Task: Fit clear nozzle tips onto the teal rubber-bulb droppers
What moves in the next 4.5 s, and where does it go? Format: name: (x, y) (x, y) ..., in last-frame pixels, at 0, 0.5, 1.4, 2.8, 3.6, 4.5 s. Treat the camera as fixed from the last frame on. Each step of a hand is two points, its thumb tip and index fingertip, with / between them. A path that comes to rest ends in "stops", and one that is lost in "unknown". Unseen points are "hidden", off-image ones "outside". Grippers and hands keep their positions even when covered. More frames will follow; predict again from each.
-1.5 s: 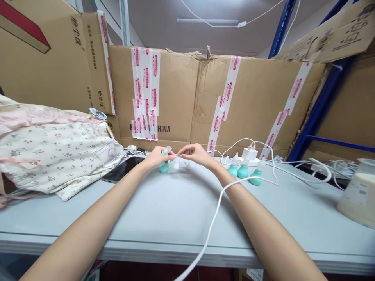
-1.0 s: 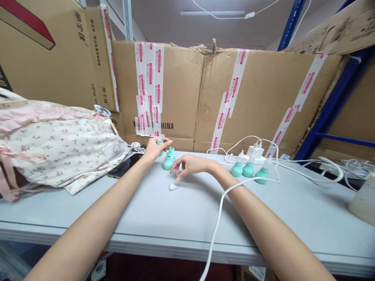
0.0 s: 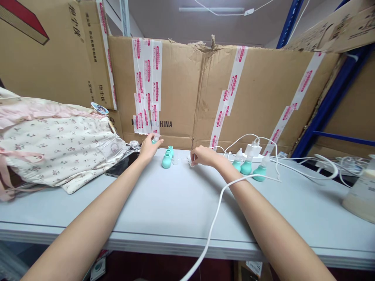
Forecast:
teal rubber bulb: (154, 143) (155, 144) (159, 143) (170, 154) stops
clear nozzle tip: (156, 137) (158, 138) (163, 138) (175, 144) stops
left hand: (162, 140)/(159, 137) (163, 142)/(162, 140) (169, 140)/(166, 144) (175, 135)/(179, 143) (175, 138)/(177, 149) (168, 133)/(180, 147)
right hand: (194, 165)/(194, 161) (195, 163)/(193, 162) (189, 153)/(190, 150) (180, 147)/(179, 145) (179, 146)/(181, 142) (180, 140)/(182, 141)

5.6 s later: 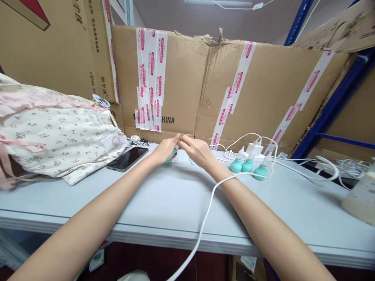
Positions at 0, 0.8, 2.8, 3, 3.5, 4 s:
teal rubber bulb: (173, 153) (171, 150) (162, 143) (163, 143) (170, 148) (167, 144)
clear nozzle tip: hidden (178, 142) (167, 135) (168, 136) (171, 141) (174, 145)
left hand: (180, 135)/(177, 153) (179, 133)/(176, 148) (167, 127)/(169, 141) (168, 128)/(168, 143) (180, 146)/(171, 145) (173, 149)/(170, 144)
right hand: (183, 145)/(181, 143) (182, 138)/(183, 140) (189, 153)/(190, 154) (185, 152)/(188, 152) (175, 146)/(173, 147) (173, 144)/(173, 143)

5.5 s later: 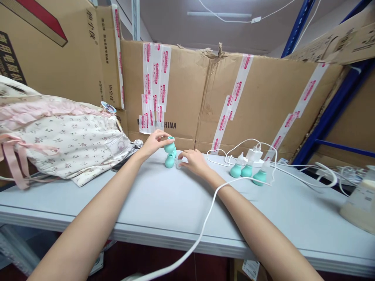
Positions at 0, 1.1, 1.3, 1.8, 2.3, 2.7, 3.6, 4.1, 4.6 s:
teal rubber bulb: (170, 147) (171, 165) (170, 167) stops
teal bulb dropper with capped nozzle: (236, 170) (236, 170) (236, 170) (236, 170) (236, 170) (236, 170) (236, 170) (234, 168) (218, 158)
left hand: (174, 140)/(173, 139) (166, 135)/(168, 143) (165, 140)/(165, 146) (166, 144)/(165, 149) (167, 145)/(166, 150) (166, 146)/(165, 151) (162, 144)/(164, 147) (165, 139)/(166, 136) (172, 141)/(171, 141)
right hand: (180, 165)/(180, 159) (173, 159)/(175, 157) (171, 163)/(174, 159) (170, 163)/(172, 162) (172, 162)/(173, 163) (171, 162)/(172, 162) (234, 139)/(231, 140) (236, 154)/(236, 151) (223, 148)/(225, 147)

